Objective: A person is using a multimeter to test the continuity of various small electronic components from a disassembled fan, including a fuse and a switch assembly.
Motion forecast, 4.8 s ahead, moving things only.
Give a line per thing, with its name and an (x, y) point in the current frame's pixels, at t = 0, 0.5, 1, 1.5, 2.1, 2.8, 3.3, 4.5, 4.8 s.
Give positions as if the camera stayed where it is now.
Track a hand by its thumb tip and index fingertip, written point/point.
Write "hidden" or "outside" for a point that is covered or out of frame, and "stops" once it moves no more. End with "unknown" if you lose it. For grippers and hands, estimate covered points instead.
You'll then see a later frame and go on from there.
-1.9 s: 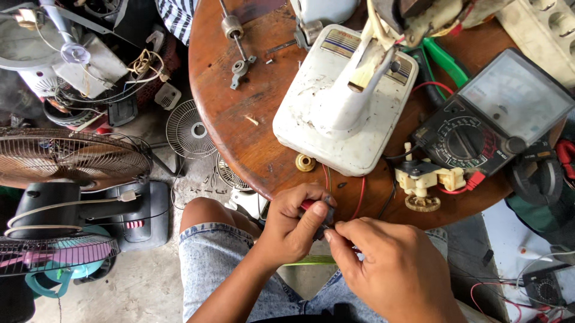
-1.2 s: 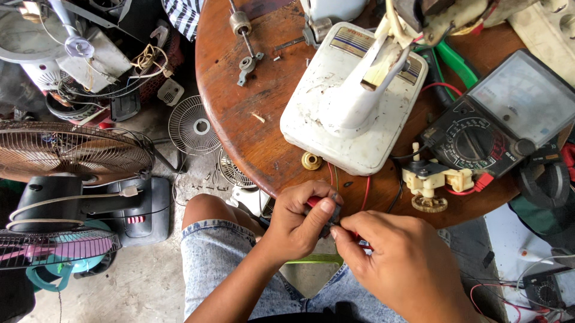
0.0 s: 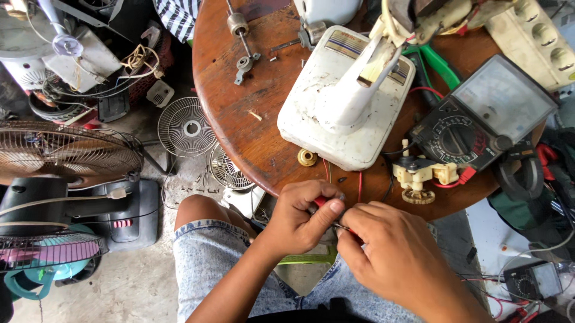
switch assembly with red button: (329, 210) (321, 208) (319, 208) (325, 201) (311, 195) (310, 197) (308, 199) (326, 223) (327, 225)
red multimeter probe: (352, 233) (346, 227) (343, 229) (343, 231) (312, 215) (329, 208) (305, 227) (378, 254) (379, 260)
left hand: (341, 203)/(342, 202) (332, 188)/(325, 205) (326, 186)/(325, 202) (332, 181)/(332, 196) (310, 170)/(320, 186) (310, 170)/(320, 187) (303, 174)/(313, 191) (345, 275)/(310, 202) (342, 263)/(315, 204)
right hand: (345, 232)/(360, 241) (338, 221)/(348, 230) (328, 214)/(337, 229) (329, 221)/(338, 233) (309, 219)/(314, 220) (324, 204)/(329, 208) (305, 232)/(308, 232) (350, 232)/(346, 231) (347, 239)/(350, 239)

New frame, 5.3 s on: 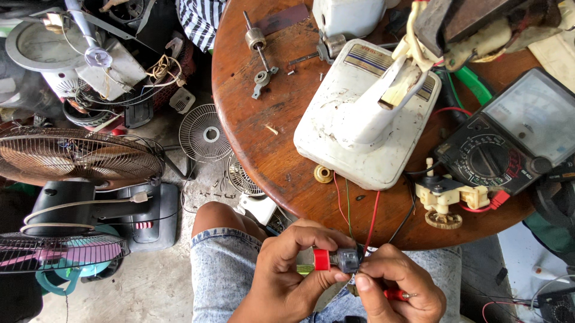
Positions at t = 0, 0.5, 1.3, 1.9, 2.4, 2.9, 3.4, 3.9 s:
switch assembly with red button: (340, 260) (340, 263) (334, 260) (328, 250) (331, 260) (340, 271) (343, 271) (346, 268)
red multimeter probe: (392, 294) (393, 295) (413, 280) (384, 265) (381, 285) hidden hidden hidden
left hand: (346, 275)/(331, 249) (349, 275)/(335, 251) (346, 270)/(325, 250) (338, 268)/(331, 227) (341, 274)/(340, 246) (341, 277)/(349, 258) (347, 280)/(356, 259) (353, 284)/(355, 259)
right hand: (359, 272)/(358, 271) (359, 271)/(358, 269) (503, 272)/(431, 263) (385, 274)/(377, 229) (371, 283)/(361, 272) (373, 288)/(366, 280) (380, 289)/(367, 280) (381, 290)/(368, 279)

